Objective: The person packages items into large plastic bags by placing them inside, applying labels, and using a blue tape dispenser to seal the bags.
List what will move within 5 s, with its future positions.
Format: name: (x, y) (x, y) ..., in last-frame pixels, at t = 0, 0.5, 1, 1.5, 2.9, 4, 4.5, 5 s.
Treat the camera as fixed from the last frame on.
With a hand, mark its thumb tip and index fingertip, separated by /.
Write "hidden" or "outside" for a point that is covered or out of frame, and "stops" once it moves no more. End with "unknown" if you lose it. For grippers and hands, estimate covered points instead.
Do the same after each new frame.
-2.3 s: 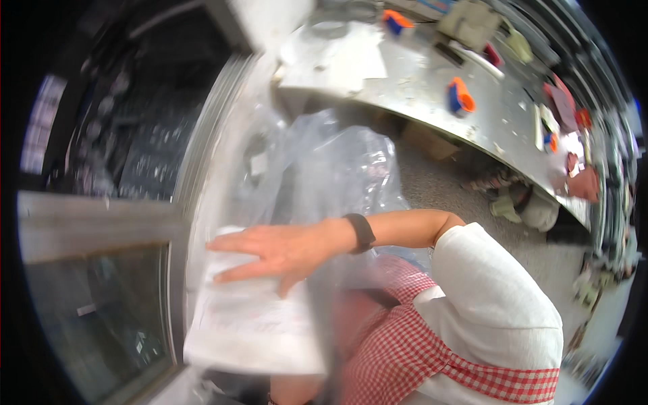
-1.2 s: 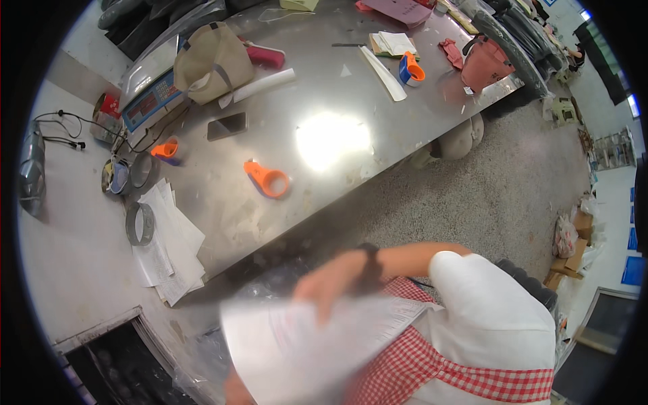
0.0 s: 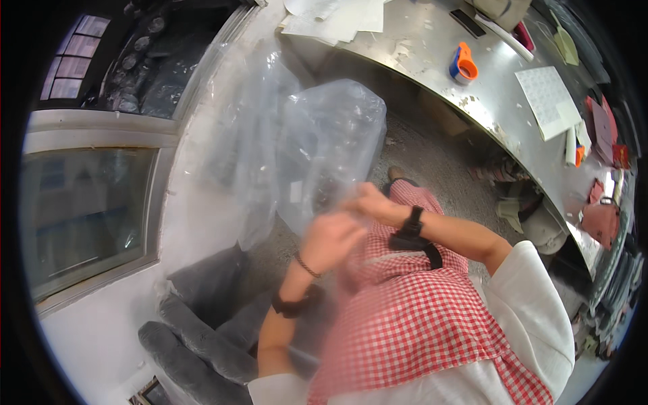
blue and orange tape dispenser: (463, 65) (463, 65) (463, 65) (463, 65) (463, 65) (463, 65) (461, 55) (421, 158)
clear plastic bag of dark items: (329, 152) (376, 155) (418, 193) (418, 178) (407, 171) (399, 186) (412, 153) (409, 121)
left hand: (359, 239)/(357, 222) (319, 205)/(304, 211) (416, 304)/(403, 316) (398, 215)/(395, 193) (417, 230)/(421, 218) (363, 192)/(363, 191) (415, 173)/(417, 158) (403, 134)/(409, 143)
right hand: (341, 203)/(341, 200) (460, 172)/(460, 175) (474, 159)/(481, 174) (483, 191)/(484, 163) (406, 174)/(405, 168) (450, 191)/(450, 188) (449, 65)/(455, 70) (439, 185)/(437, 181)

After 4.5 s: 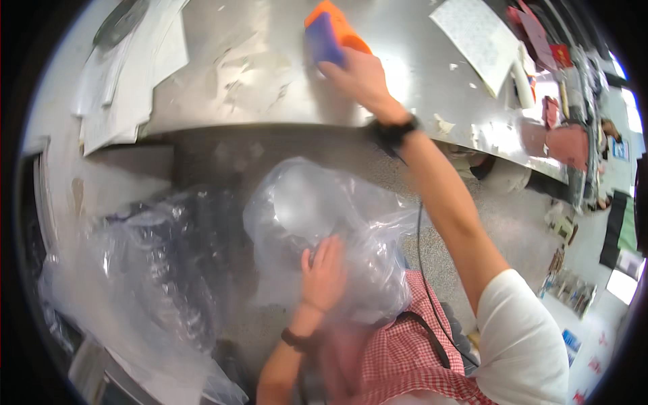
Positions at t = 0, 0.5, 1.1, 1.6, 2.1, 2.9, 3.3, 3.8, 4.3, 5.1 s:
blue and orange tape dispenser: (334, 36) (349, 300) (317, 243) (322, 232) (403, 324) (441, 245) (470, 100) stops
clear plastic bag of dark items: (324, 238) (298, 231) (329, 227) (336, 245) (369, 260) (368, 253) (354, 238) (356, 267) (411, 303) (431, 379)
left hand: (343, 269)/(335, 245) (301, 271)/(317, 273) (280, 162)/(289, 158) (381, 304)/(384, 290) (367, 268)/(380, 255) (367, 269)/(359, 250) (336, 296)/(311, 297) (281, 319)/(282, 307) (346, 325)/(339, 323) (380, 384)/(370, 378)
right hand: (319, 71)/(333, 70) (393, 330)/(386, 314) (336, 269)/(336, 260) (335, 244)/(335, 241) (408, 344)/(410, 325) (436, 246)/(445, 239) (467, 121)/(472, 119) (412, 229)/(411, 231) (443, 338)/(427, 332) (453, 379)/(448, 377)

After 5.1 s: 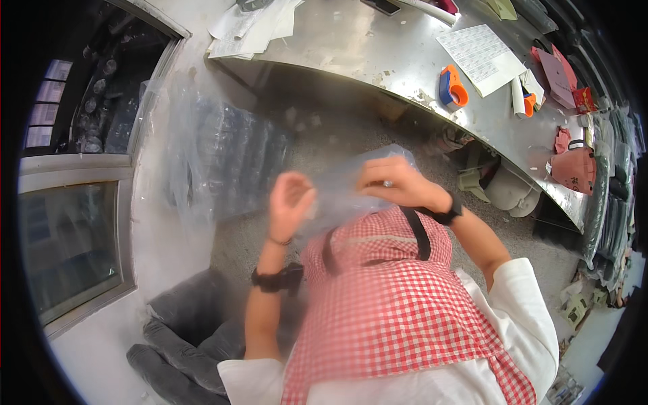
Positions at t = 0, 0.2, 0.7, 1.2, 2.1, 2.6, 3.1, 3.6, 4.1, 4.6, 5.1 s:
clear plastic bag of dark items: (349, 190) (342, 180) (333, 150) (364, 178) (353, 196) (360, 203) (350, 201) (355, 218) (361, 208) (363, 204) (357, 207)
left hand: (314, 197)/(309, 182) (310, 225)/(305, 208) (352, 202)/(348, 194) (344, 159)/(343, 135) (322, 241)/(324, 230) (348, 235)/(344, 218) (386, 254)/(386, 258) (386, 280)/(386, 281) (382, 267)/(385, 270) (367, 250)/(370, 244) (363, 259)/(369, 258)
right hand: (367, 199)/(363, 192) (394, 181)/(394, 166) (368, 216)/(361, 201) (368, 211)/(363, 202) (399, 211)/(390, 206) (394, 222)/(398, 215) (349, 165)/(343, 154) (352, 204)/(351, 201) (372, 185)/(371, 179) (379, 247)/(380, 247) (424, 223)/(419, 220)

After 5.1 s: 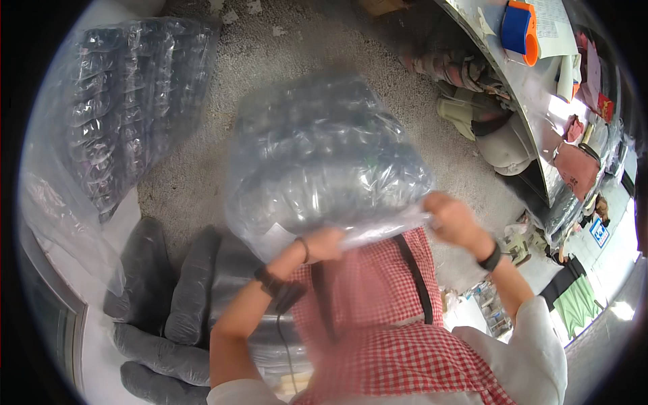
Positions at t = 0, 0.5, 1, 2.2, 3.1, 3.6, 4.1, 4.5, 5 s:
blue and orange tape dispenser: (519, 32) (519, 32) (519, 32) (519, 32) (519, 32) (519, 32) (519, 32) (479, 67) (298, 106)
clear plastic bag of dark items: (326, 167) (335, 165) (335, 169) (300, 123) (276, 126) (290, 134) (276, 139) (274, 156) (233, 166)
left hand: (337, 254)/(343, 247) (302, 263)/(301, 250) (339, 241)/(336, 239) (293, 133)/(286, 145) (266, 145)/(257, 148) (213, 189)/(211, 191) (279, 154)/(263, 162) (292, 156)/(281, 157) (292, 148)/(283, 146)
right hand: (432, 216)/(425, 211) (358, 236)/(362, 234) (467, 215)/(465, 215) (396, 132)/(393, 112) (314, 136)/(334, 126) (302, 139)/(325, 142) (469, 46)/(473, 40) (511, 78)/(489, 71) (292, 102)/(313, 96)

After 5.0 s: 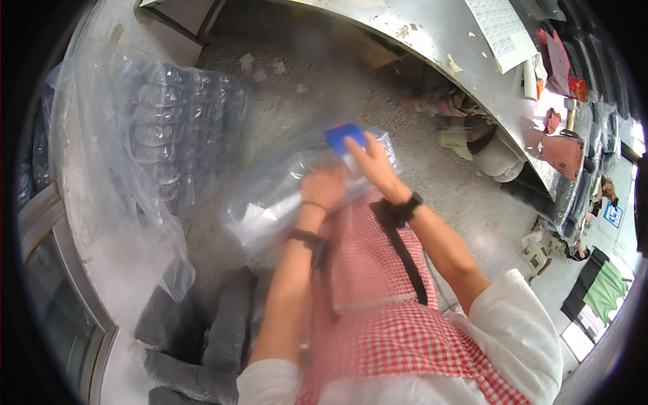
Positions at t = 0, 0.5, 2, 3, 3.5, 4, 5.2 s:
blue and orange tape dispenser: (347, 141) (358, 185) (313, 242) (272, 223) (468, 105) (478, 54) (478, 54)
clear plastic bag of dark items: (299, 187) (297, 156) (294, 185) (291, 165) (311, 180) (301, 175) hidden
left hand: (341, 172)/(333, 172) (319, 130)/(310, 134) (261, 225)/(251, 216) (227, 189)/(218, 194) (249, 224)/(241, 230) (253, 255)/(241, 254) unknown
right hand: (349, 136)/(357, 133) (363, 192)/(368, 184) (307, 246)/(309, 236) (254, 231)/(265, 229) (453, 112)/(465, 114) (359, 147)/(359, 119) outside

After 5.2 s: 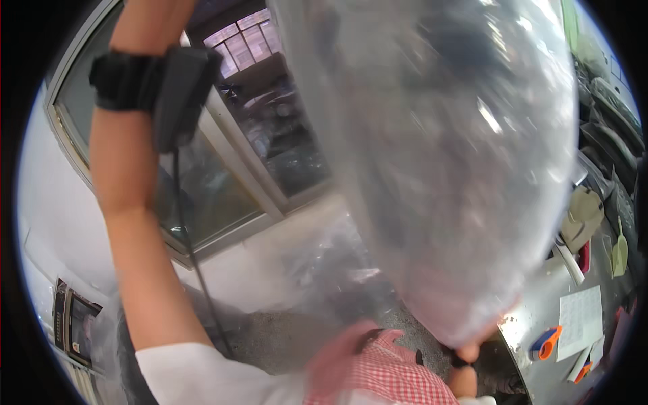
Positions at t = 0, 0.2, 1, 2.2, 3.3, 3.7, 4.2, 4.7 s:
clear plastic bag of dark items: (440, 152) (318, 90) hidden hidden hidden hidden hidden hidden
clear plastic bag of dark items: (339, 268) (339, 268) (347, 279) (396, 360) (409, 380) (400, 386) (403, 382) (404, 388)
right hand: (477, 293)/(490, 283) (345, 158)/(360, 133) (323, 284)/(323, 287) outside outside outside outside outside

